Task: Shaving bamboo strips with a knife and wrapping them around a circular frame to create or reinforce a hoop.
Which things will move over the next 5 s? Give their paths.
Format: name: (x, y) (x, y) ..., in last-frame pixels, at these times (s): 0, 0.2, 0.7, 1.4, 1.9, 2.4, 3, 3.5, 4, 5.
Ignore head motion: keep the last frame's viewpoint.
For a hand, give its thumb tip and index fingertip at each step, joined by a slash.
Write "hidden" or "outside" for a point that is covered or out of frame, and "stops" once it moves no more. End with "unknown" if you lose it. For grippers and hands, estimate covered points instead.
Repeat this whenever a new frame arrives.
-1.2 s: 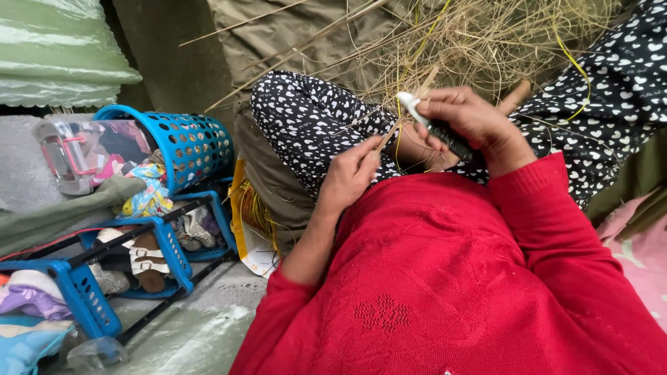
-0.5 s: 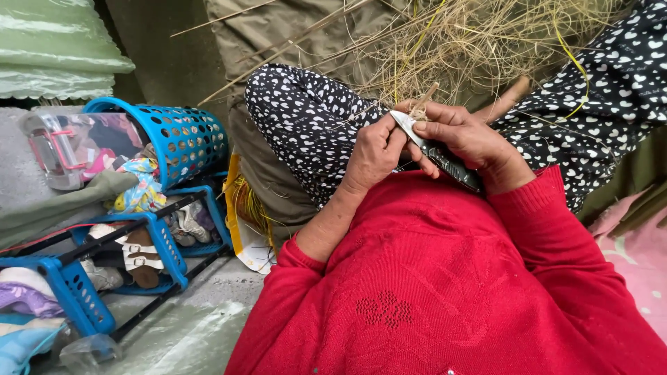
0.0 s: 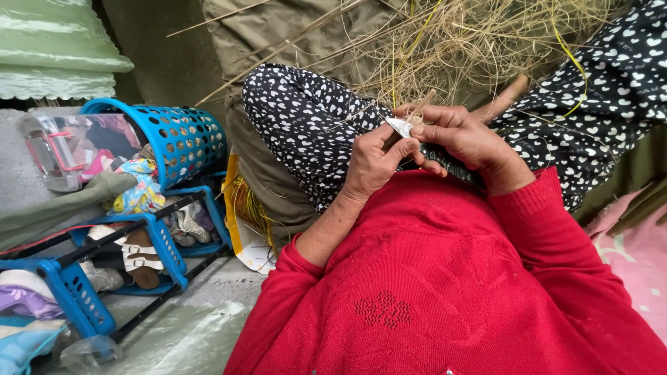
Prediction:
knife with black handle: (431, 150) (431, 149) (474, 105) (436, 140) (437, 139) (437, 136) (462, 113) (456, 119) (451, 132) (460, 129)
thin bamboo strip: (411, 116) (410, 116) (396, 116) (404, 111) (407, 108) (407, 109) (400, 115) (406, 112) (421, 132) (422, 136)
left hand: (423, 139)/(418, 148) (426, 138)/(419, 146) (408, 127)/(390, 142) (402, 118)/(405, 133) (423, 118)/(418, 130) (430, 115)/(424, 128) (417, 121)/(403, 137) (403, 119)/(410, 121) (422, 124)/(428, 141) (419, 127)/(425, 145)
right hand: (419, 127)/(399, 107) (418, 127)/(401, 102) (477, 65)/(484, 36) (420, 113)/(406, 92) (420, 113)/(405, 93) (425, 109)/(412, 89) (462, 64)/(445, 72) (446, 89)/(435, 78) (437, 119)/(427, 121) (430, 133)/(431, 129)

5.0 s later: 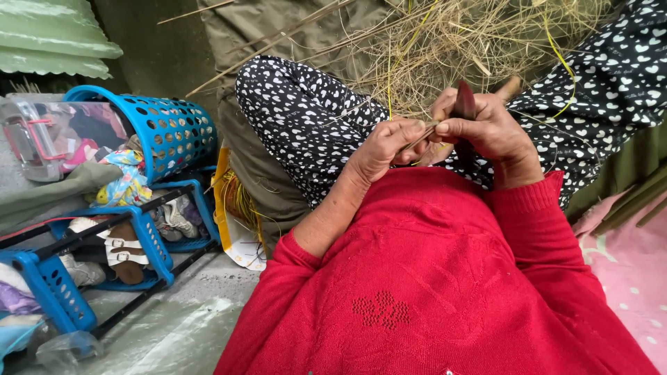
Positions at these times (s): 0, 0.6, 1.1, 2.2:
knife with black handle: (464, 127) (461, 127) (446, 126) (545, 47)
thin bamboo strip: (425, 132) (422, 121) (411, 119) outside
left hand: (423, 124)/(428, 142) (418, 121)/(426, 117) (411, 121)/(416, 117) outside
right hand: (433, 130)/(434, 126) (433, 123)/(430, 117) (414, 117)/(413, 111) (549, 6)/(547, 2)

